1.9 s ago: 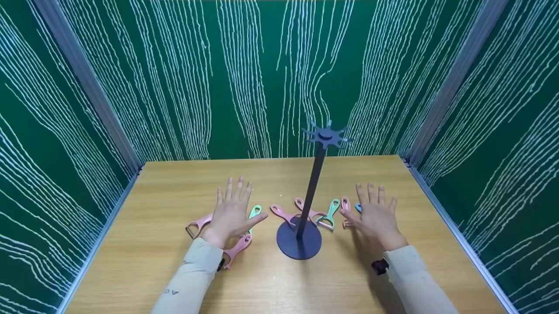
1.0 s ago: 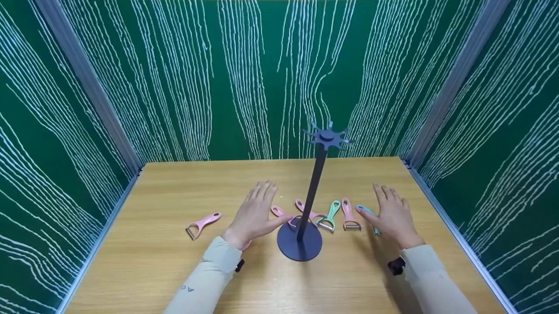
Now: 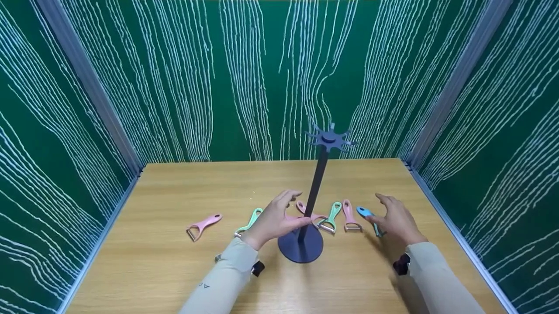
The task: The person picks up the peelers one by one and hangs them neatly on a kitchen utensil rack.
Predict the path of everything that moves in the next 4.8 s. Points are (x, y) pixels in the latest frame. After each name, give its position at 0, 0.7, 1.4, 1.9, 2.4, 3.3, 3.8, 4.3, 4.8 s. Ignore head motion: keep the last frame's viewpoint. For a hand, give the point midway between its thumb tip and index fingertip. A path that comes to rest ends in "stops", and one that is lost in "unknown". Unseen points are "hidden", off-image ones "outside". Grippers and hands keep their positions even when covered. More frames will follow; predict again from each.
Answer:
blue peeler: (369, 216) (369, 216) (369, 216) (370, 216) (370, 216) (366, 202) (358, 193) (355, 187) (354, 182)
right hand: (382, 203) (381, 208) (382, 215) (382, 215) (381, 216) (377, 202) (371, 193) (369, 188) (366, 184)

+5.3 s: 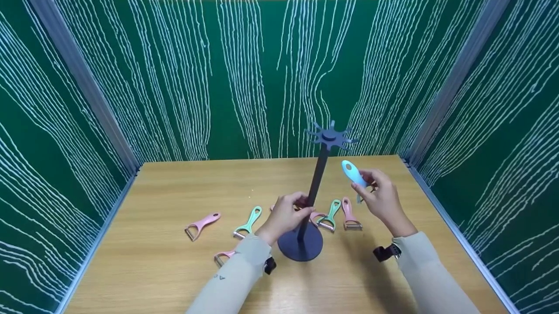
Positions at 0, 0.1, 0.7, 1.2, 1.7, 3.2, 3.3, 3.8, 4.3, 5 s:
blue peeler: (356, 176) (356, 175) (362, 168) (368, 165) (373, 163) (350, 164) (350, 164) (339, 167) stops
right hand: (366, 177) (366, 176) (372, 170) (378, 167) (384, 165) (361, 166) (360, 167) (357, 171) (371, 170) (377, 177)

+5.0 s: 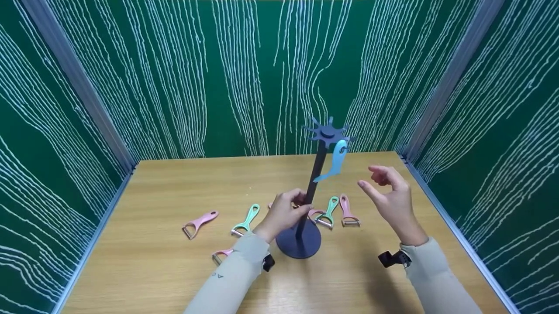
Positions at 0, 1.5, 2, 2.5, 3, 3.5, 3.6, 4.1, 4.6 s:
right hand: (376, 174) (363, 193) (360, 196) (358, 197) (359, 202) (356, 204) (356, 204) (352, 209) (352, 211)

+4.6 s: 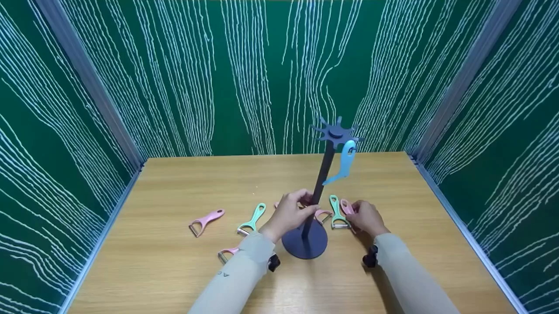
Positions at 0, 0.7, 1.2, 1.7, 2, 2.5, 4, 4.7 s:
pink peeler: (349, 211) (355, 208) (357, 205) (362, 198) (363, 193) (363, 186) (371, 162) (377, 154)
right hand: (360, 212) (361, 208) (365, 202) (374, 194) (376, 191) (374, 184) (382, 161) (389, 154)

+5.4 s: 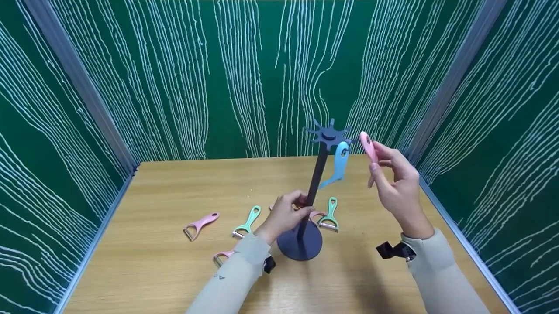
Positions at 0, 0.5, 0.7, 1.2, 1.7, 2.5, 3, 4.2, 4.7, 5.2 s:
pink peeler: (371, 153) (365, 154) (362, 155) (352, 160) (339, 166) (334, 168) stops
right hand: (382, 151) (377, 153) (373, 154) (364, 158) (350, 165) (359, 167) (369, 171) (364, 184) (357, 191) (355, 195)

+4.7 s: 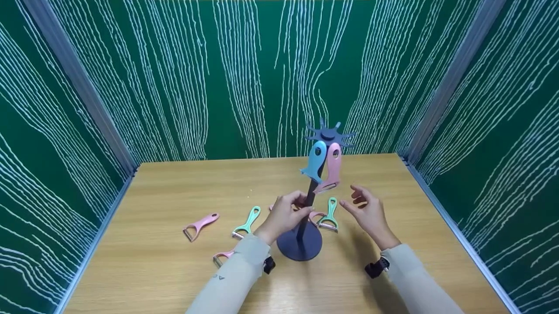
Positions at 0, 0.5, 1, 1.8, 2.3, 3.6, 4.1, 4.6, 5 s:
green peeler: (330, 215) (330, 215) (330, 215) (330, 214) (334, 214) (337, 214) (342, 207) (344, 200) (347, 198)
right hand: (357, 192) (354, 195) (350, 200) (343, 213) (348, 221) (349, 217) (353, 207) (356, 199) (360, 195)

